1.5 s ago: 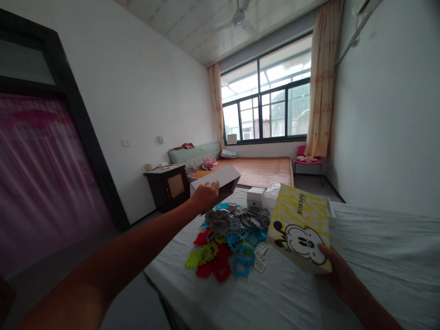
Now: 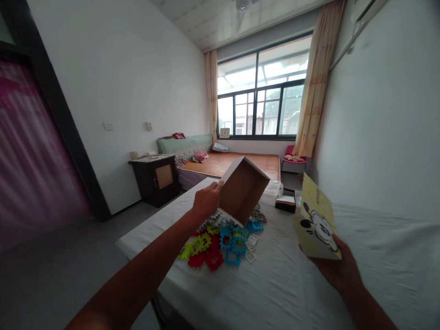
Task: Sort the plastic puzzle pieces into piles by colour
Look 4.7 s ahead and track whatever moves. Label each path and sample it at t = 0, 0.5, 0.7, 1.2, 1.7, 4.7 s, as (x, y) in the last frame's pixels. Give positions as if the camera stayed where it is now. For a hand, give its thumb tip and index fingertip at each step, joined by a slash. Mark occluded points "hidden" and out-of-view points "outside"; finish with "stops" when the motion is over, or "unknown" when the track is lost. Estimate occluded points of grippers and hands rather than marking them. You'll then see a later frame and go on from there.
white cardboard box: (242, 191) (287, 253) (288, 263) (299, 300) (314, 300) (327, 208)
yellow cartoon box lid: (316, 220) (330, 236) (328, 252) (310, 260) (313, 252) (343, 203)
left hand: (218, 193)/(224, 181) (263, 239)/(269, 232) (268, 238)/(269, 231) (270, 241)/(276, 238) (271, 236)/(278, 239) unknown
right hand: (333, 236)/(320, 225) (353, 248)/(335, 244) (356, 259)/(342, 259) (345, 265)/(340, 257) (335, 264)/(329, 250) (308, 202)/(305, 202)

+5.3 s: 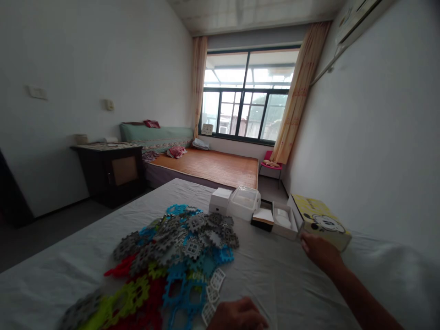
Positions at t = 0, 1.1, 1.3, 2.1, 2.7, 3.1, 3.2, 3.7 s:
heap of plastic puzzle pieces: (168, 266) (172, 270) (168, 272) (178, 271) (199, 290) (213, 291) (213, 297) (212, 299)
right hand: (303, 244)/(300, 245) (178, 247)/(190, 224) (163, 229)/(172, 215) outside/(222, 274) (264, 305)/(258, 283) (292, 300)/(283, 281) (298, 299)/(289, 280) (303, 297)/(296, 279)

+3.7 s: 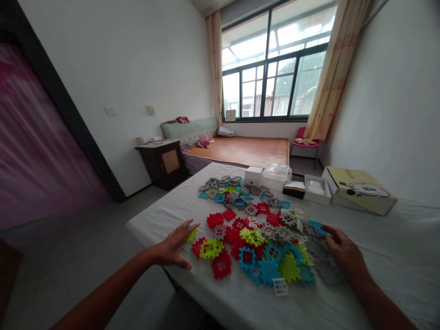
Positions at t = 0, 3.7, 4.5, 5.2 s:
heap of plastic puzzle pieces: (253, 235) (266, 229) (271, 238) (272, 239)
left hand: (191, 271)/(200, 225) (254, 191)/(256, 196) (231, 195)/(234, 195) (252, 184)/(256, 187)

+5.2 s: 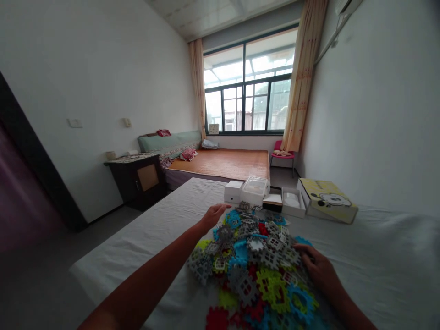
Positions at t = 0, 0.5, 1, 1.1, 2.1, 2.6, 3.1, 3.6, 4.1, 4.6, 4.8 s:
heap of plastic puzzle pieces: (253, 266) (260, 275) (258, 265) (259, 265) (261, 261) (261, 259) (255, 261) (255, 261) (254, 260) (252, 260) (251, 264)
left hand: (228, 204)/(234, 207) (207, 329)/(221, 278) outside/(239, 281) outside/(247, 281) (255, 264)/(268, 254) (252, 255)/(259, 240) (225, 222)/(227, 214) (211, 219)/(212, 211) (224, 221)/(225, 213) (225, 224)/(228, 222) (222, 222)/(227, 224)
right hand: (302, 253)/(295, 249) (301, 249)/(297, 241) outside/(293, 278) (305, 321)/(290, 273) outside unknown

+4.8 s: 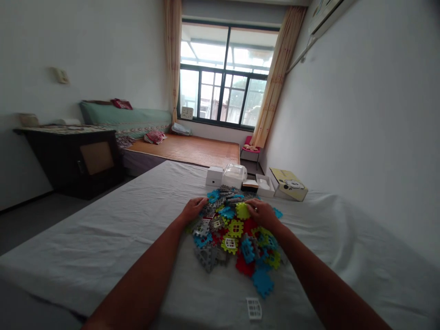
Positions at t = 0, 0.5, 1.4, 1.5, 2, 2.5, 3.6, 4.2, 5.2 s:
heap of plastic puzzle pieces: (234, 233) (235, 229) (233, 225) (231, 223) (231, 221) stops
grey puzzle piece: hidden hidden hidden hidden hidden (270, 199) (293, 210) (291, 209) (289, 208)
grey puzzle piece: hidden hidden hidden hidden hidden hidden (280, 232) (280, 232) (291, 221)
right hand: (247, 206)/(243, 205) (255, 308)/(239, 276) (267, 236)/(265, 215) (258, 224)/(257, 205) (274, 210)/(273, 203) (269, 204)/(267, 196) (295, 210)/(294, 206) (279, 212)/(278, 208) (304, 212)/(304, 205)

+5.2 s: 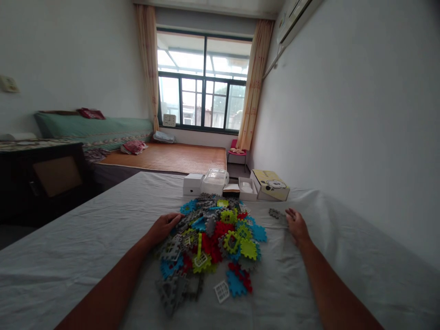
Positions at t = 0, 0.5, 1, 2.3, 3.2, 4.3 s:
grey puzzle piece: (277, 226) (282, 219) (274, 212) (272, 209) stops
blue puzzle piece: (258, 234) (258, 234) (258, 234) (295, 218) (307, 218) (307, 218)
right hand: (287, 214)/(288, 207) (281, 223)/(280, 220) (272, 218)/(268, 213) (301, 218)/(300, 213) (270, 217)/(268, 211) unknown

